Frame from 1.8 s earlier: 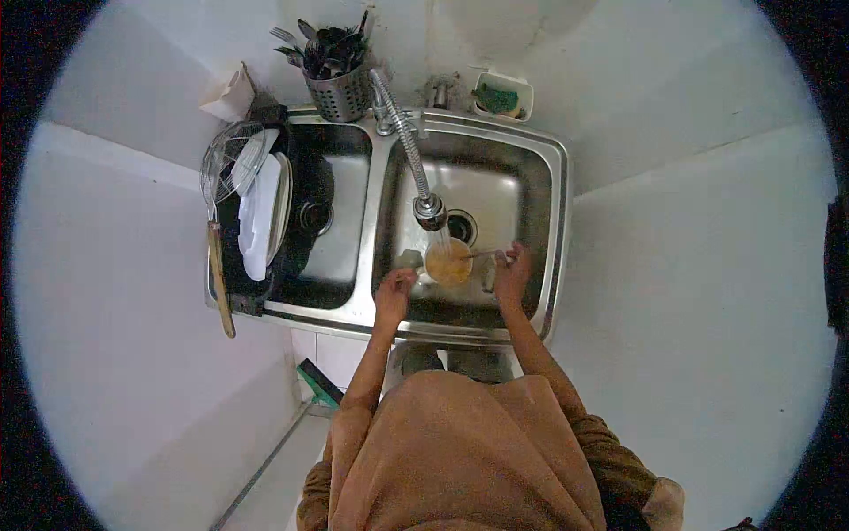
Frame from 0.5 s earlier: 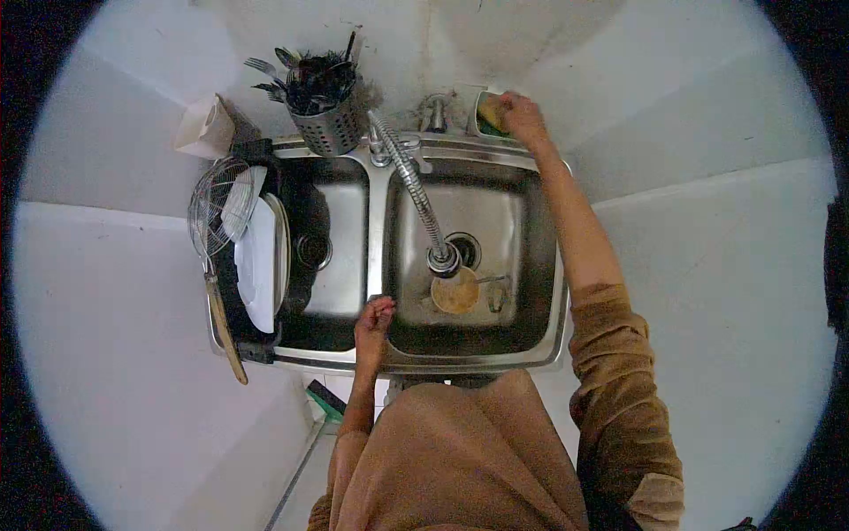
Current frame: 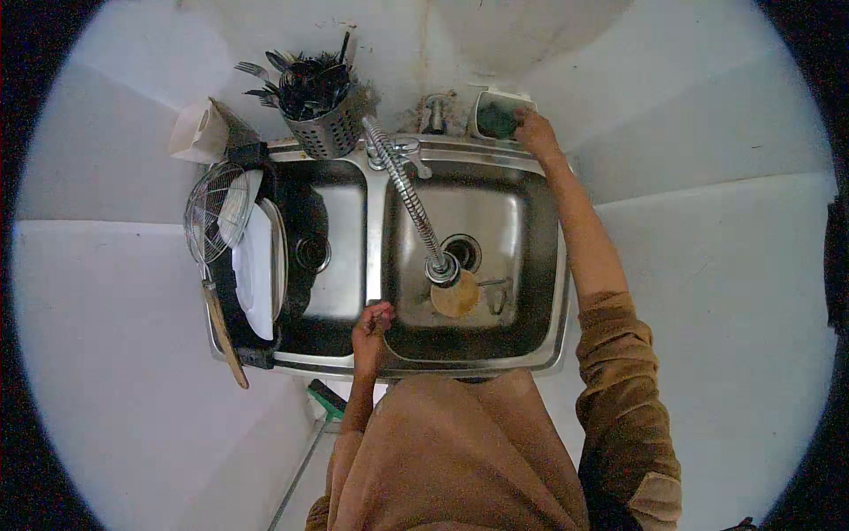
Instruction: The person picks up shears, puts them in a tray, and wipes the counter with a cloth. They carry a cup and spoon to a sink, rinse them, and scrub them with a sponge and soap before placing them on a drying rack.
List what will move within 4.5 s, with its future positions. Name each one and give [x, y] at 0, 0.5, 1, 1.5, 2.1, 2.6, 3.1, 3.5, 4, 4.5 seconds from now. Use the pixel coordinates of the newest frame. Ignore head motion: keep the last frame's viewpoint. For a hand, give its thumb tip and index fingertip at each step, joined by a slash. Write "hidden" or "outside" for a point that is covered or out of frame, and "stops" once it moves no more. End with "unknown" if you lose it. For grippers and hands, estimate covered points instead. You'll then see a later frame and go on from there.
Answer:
yellow and green sponge: [499, 121] [495, 120] [544, 167] [515, 248] [522, 228] [529, 205] [492, 254] [455, 285] [461, 277] [468, 278]
worn yellow and dark green sponge: hidden hidden [504, 169] [473, 219] [452, 254] [493, 184] [494, 121] stops
right hand: [515, 121]/[518, 112] [504, 123]/[512, 107] [560, 169]/[554, 153] [511, 234]/[513, 228] [451, 251]/[450, 245] [514, 188]/[517, 180] [484, 253]/[482, 239] [452, 271]/[446, 271] [457, 264]/[450, 264] [463, 281]/[459, 277]

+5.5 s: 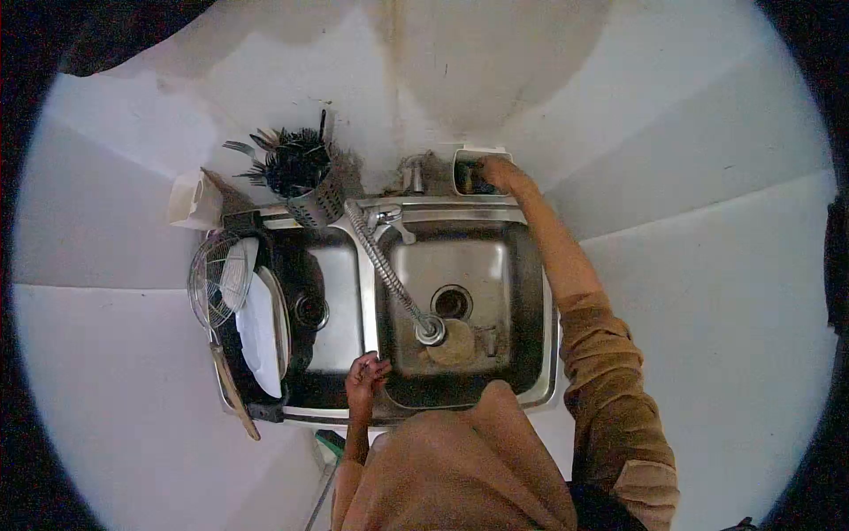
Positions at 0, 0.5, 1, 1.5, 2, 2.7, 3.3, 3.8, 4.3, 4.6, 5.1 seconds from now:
yellow and green sponge: [478, 174] [469, 174] [475, 176] [510, 241] [489, 358] stops
Mama dish soap refill pouch: hidden hidden hidden hidden hidden [509, 375] [561, 435] [628, 521] [623, 334] stops
left hand: [374, 362]/[374, 354] [373, 362]/[373, 354] [374, 363]/[375, 355] [382, 365]/[384, 358] [436, 398]/[433, 391] [442, 418]/[428, 397] [446, 420]/[443, 411] [557, 446]/[567, 433] [557, 348]/[557, 336] [563, 372]/[565, 351] [565, 367]/[566, 345]
right hand: [478, 172]/[478, 171] [478, 182]/[485, 179] [486, 185]/[482, 177] [529, 254]/[531, 246] [538, 431]/[541, 425] [503, 386]/[512, 383] [575, 450]/[577, 450] [650, 525]/[656, 518] [662, 286]/[664, 270] [655, 281]/[661, 265] [644, 277]/[654, 256]

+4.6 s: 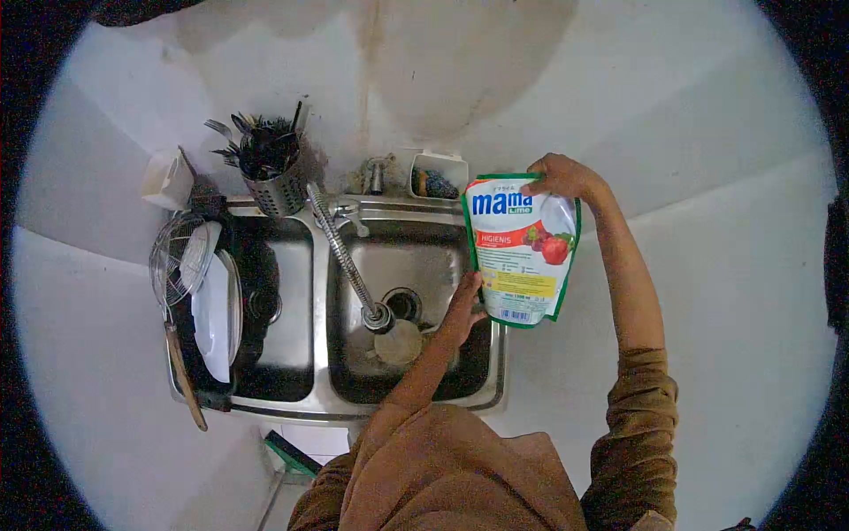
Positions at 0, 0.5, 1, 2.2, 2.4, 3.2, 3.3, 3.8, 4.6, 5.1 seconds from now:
Mama dish soap refill pouch: [521, 247] [521, 249] [520, 245] [525, 244] [527, 246] [506, 223] [504, 221] [531, 347] [454, 344] hidden
left hand: [476, 277]/[480, 273] [478, 276]/[482, 272] [479, 276]/[489, 271] [491, 274]/[506, 276] [492, 274]/[508, 276] [452, 242]/[453, 242] [439, 242]/[443, 240] [431, 314]/[430, 313] [415, 336]/[403, 327] [412, 336]/[407, 330]
right hand: [526, 191]/[533, 184] [518, 192]/[527, 181] [516, 193]/[525, 182] [517, 187]/[521, 172] [514, 191]/[522, 177] [541, 206]/[550, 207] [546, 215]/[556, 221] [539, 346]/[544, 348] [453, 352]/[460, 342] [487, 306]/[480, 306]

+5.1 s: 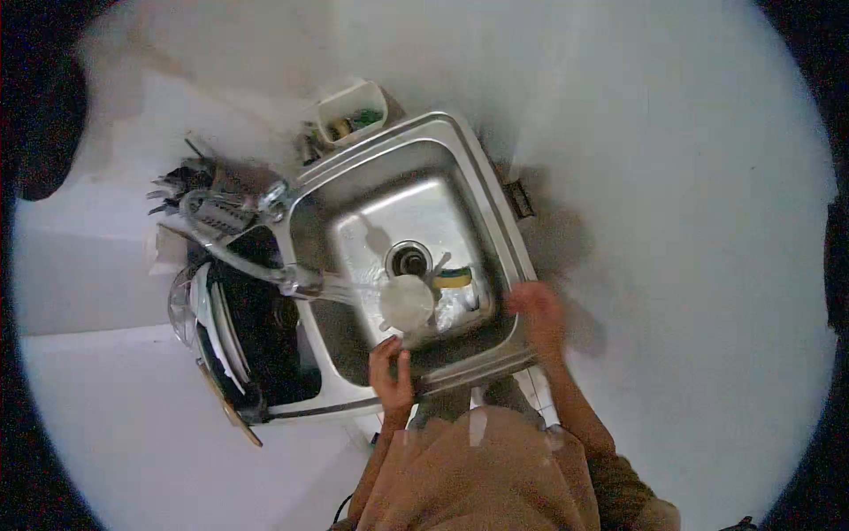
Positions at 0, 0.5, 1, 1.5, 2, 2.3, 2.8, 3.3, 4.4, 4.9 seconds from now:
left hand: [405, 353]/[400, 344] [353, 366]/[345, 355] [364, 367]/[354, 355] [361, 364]/[349, 354] [356, 364]/[344, 352] [356, 364]/[346, 353] [365, 366]/[353, 356] [369, 370]/[358, 359] [360, 365]/[350, 358] [361, 365]/[350, 358]
right hand: [525, 291]/[516, 291] [354, 265]/[356, 272] [373, 163]/[360, 132] [378, 158]/[373, 125] [413, 149]/[421, 118] [382, 136]/[397, 104] [380, 182]/[370, 152] [381, 169]/[392, 131] [390, 192]/[383, 185] [378, 281]/[372, 284]

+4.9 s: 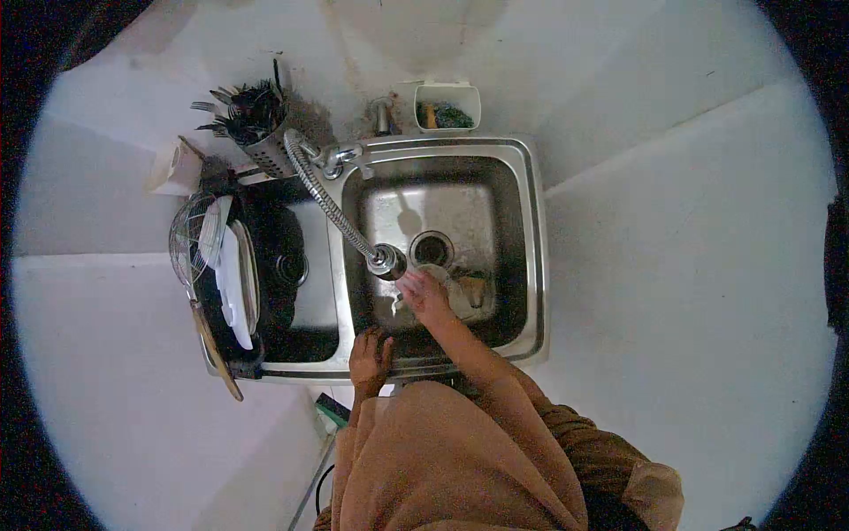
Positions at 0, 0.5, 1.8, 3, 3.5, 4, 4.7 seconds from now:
yellow and green sponge: [468, 280] [468, 280] [454, 227] [426, 248] stops
right hand: [417, 268]/[408, 269] [463, 228]/[468, 231] [447, 232]/[453, 215] [428, 256]/[422, 261] [418, 257]/[408, 257] [431, 223]/[419, 225] [447, 114]/[453, 115]

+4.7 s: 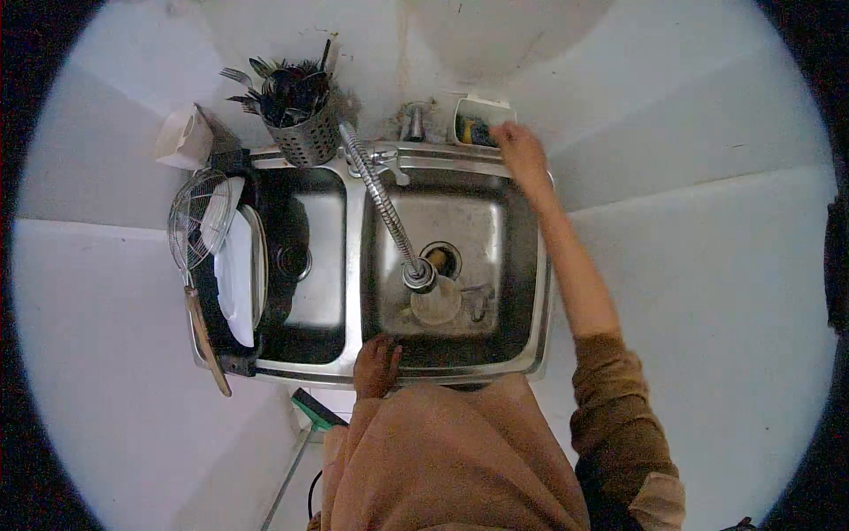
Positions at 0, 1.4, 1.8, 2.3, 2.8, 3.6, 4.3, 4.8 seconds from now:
right hand: [492, 135]/[494, 136] [487, 116]/[487, 124] [471, 165]/[477, 166] [424, 275]/[411, 275] [489, 166]/[475, 163] [467, 137]/[475, 134] [470, 145]/[476, 133] [462, 130]/[459, 119]

